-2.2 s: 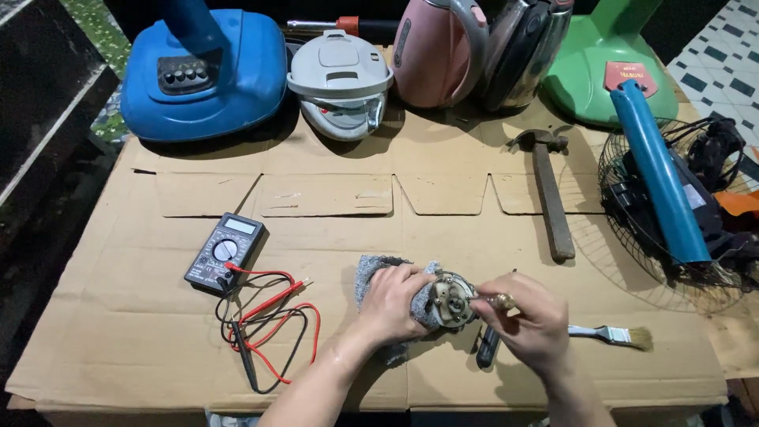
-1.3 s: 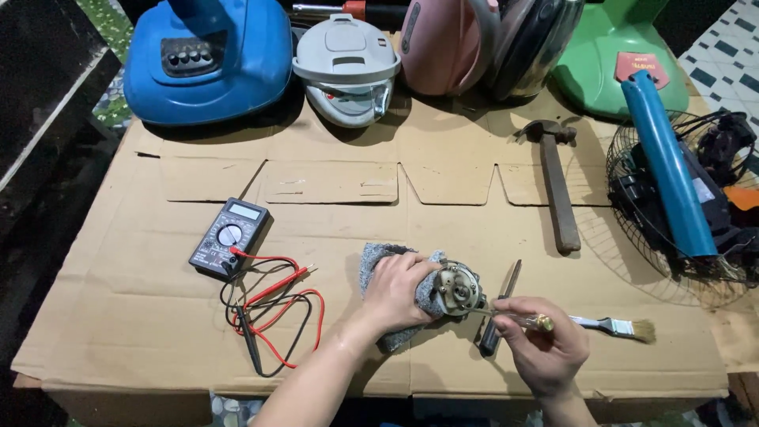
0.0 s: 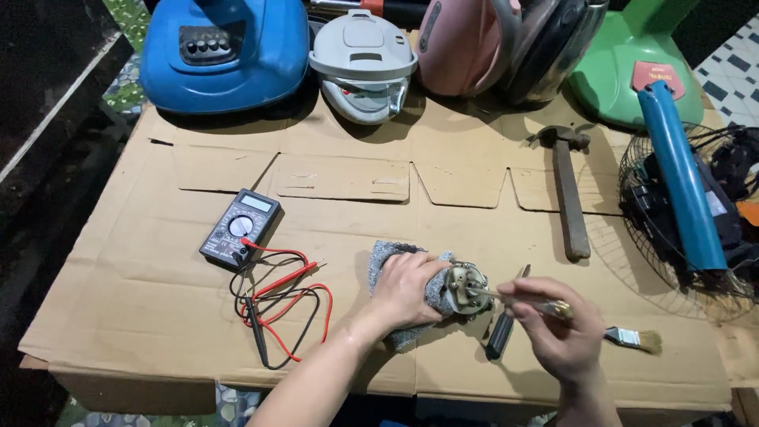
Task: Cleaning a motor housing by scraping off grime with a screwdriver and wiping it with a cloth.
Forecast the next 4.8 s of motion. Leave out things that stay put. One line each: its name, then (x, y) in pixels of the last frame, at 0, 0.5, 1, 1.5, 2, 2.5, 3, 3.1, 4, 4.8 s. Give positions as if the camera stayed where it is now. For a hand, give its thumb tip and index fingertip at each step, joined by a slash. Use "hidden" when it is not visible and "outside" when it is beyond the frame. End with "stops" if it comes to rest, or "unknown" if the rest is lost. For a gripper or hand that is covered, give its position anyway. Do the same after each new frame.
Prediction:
clear-handled screwdriver: (531, 302) (508, 293) (505, 274) (524, 271) (504, 280) (510, 281) (507, 283) (507, 284) (504, 284) (523, 261)
right hand: (514, 307)/(516, 283) (496, 298)/(491, 275) (481, 274)/(472, 278) (508, 269)/(514, 260) (483, 281)/(498, 268) (488, 280)/(500, 269) (486, 281)/(498, 271) (484, 282)/(495, 272) (483, 282)/(493, 272) (500, 257)/(511, 252)

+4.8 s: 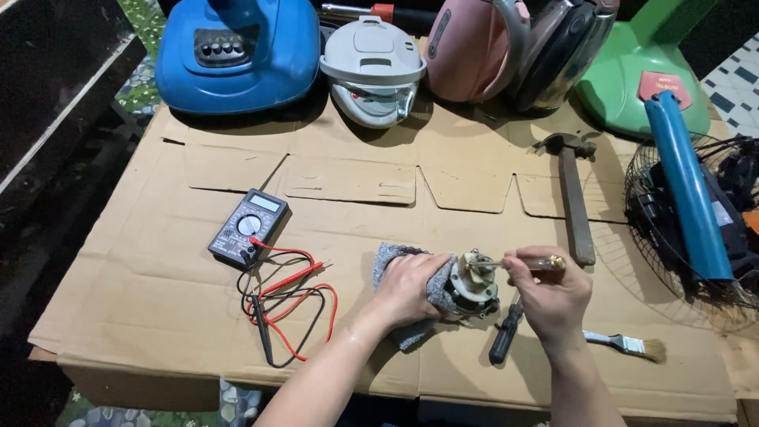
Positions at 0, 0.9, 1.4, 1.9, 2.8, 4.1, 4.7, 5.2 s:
clear-handled screwdriver: (527, 263) (485, 282) (489, 287) (498, 291) (492, 279) (542, 328) hidden hidden
left hand: (441, 319)/(449, 256) (452, 321)/(449, 264) (438, 323)/(449, 269) (452, 323)/(450, 266) (448, 318)/(449, 267) (455, 323)/(449, 267) stops
right hand: (504, 259)/(515, 254) (466, 283)/(471, 276) (469, 286)/(463, 285) (479, 291)/(475, 282) (471, 282)/(472, 277) (520, 327)/(521, 320) unknown

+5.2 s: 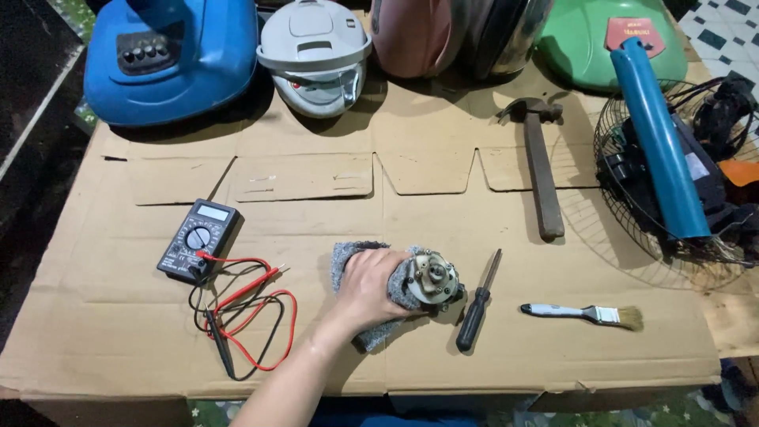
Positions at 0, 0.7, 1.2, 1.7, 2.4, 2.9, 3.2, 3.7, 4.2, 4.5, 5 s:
clear-handled screwdriver: hidden (484, 299) (432, 273) (429, 276) (436, 270) (436, 273) (432, 265) (433, 278) (434, 279) (430, 270) (436, 265)
small metal motor: (432, 281) (426, 278) (417, 281) stops

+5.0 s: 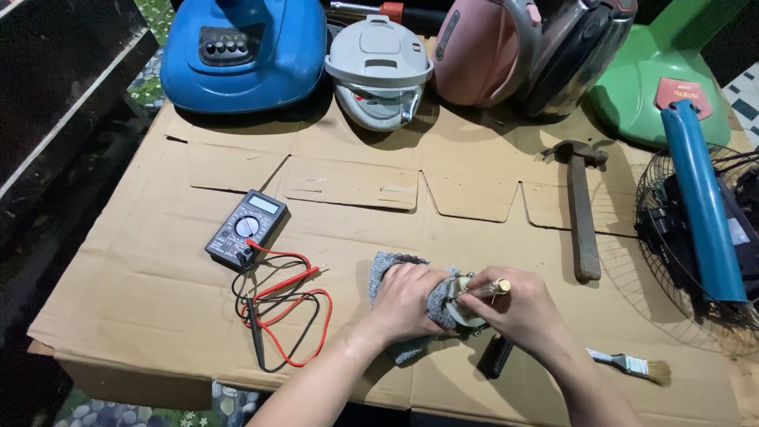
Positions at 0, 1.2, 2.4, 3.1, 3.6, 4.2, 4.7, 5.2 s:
clear-handled screwdriver: (487, 289) (512, 298) (597, 301) (527, 331) stops
small paintbrush: (620, 362) (620, 362) (620, 362) (620, 362) (620, 362) (593, 376) (538, 336) (519, 313)
right hand: (463, 301)/(470, 292) (485, 308)/(489, 299) (562, 290)/(570, 291) (543, 338)/(539, 326) (539, 370)/(520, 348) (588, 376)/(579, 376) (541, 339)/(542, 337) (516, 299)/(516, 300)

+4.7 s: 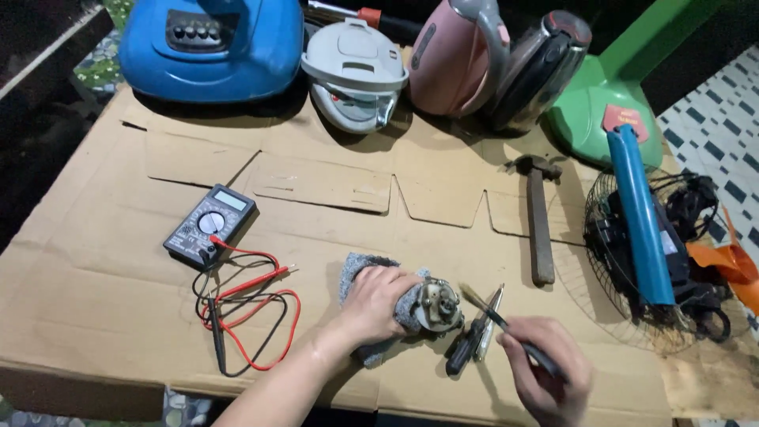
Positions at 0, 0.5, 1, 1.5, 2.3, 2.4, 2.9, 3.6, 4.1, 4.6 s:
small paintbrush: (510, 329) (498, 313) (464, 322) (449, 311) (520, 375) (540, 366) (554, 362) (529, 328) (530, 383) (484, 265)
left hand: (416, 337)/(421, 282) (419, 337)/(420, 286) (420, 337)/(422, 288) (406, 328)/(417, 277) (402, 328)/(416, 279) (400, 326)/(414, 277) (397, 327)/(413, 274) (428, 345)/(423, 283) (417, 348)/(423, 281) (426, 339)/(423, 282)
right hand: (505, 338)/(506, 336) (484, 299)/(484, 301) (463, 316)/(464, 316) (435, 294)/(445, 268) (477, 351)/(463, 343) (487, 352)/(479, 345) (500, 361)/(497, 354) (501, 317)/(500, 321) (497, 366)/(498, 367) (470, 294)/(471, 281)

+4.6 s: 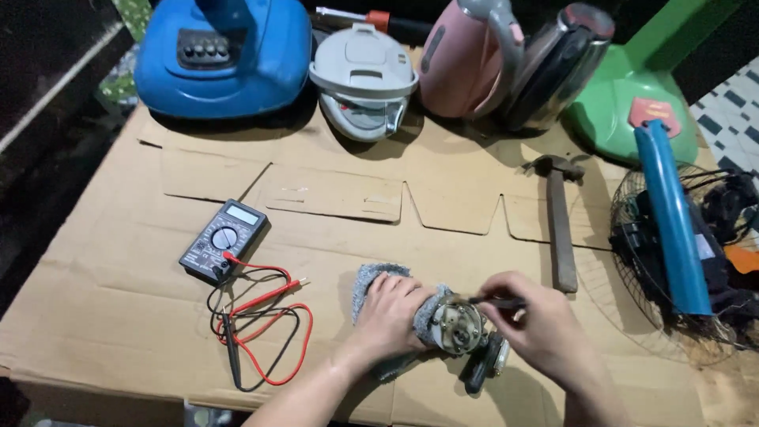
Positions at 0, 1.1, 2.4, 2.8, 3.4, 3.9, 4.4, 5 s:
small paintbrush: (489, 302) (549, 385) (538, 363) (516, 329) (476, 362) (411, 286) (516, 357) (536, 308)
small metal motor: (457, 326) (452, 326) (448, 319) (451, 315) (451, 319) (423, 325) (452, 322) (450, 324)
left hand: (439, 352)/(435, 293) (401, 310)/(414, 280) (422, 351)/(437, 295) (430, 359)/(436, 297) (427, 356)/(436, 291) (424, 348)/(418, 284) (427, 355)/(431, 296) (425, 350)/(433, 293)
right hand: (483, 308)/(483, 295) (557, 385)/(558, 388) (539, 358)/(532, 356) (520, 334)/(521, 327) (470, 372)/(472, 362) (408, 295)/(411, 288) (506, 374)/(504, 368) (524, 311)/(520, 303)

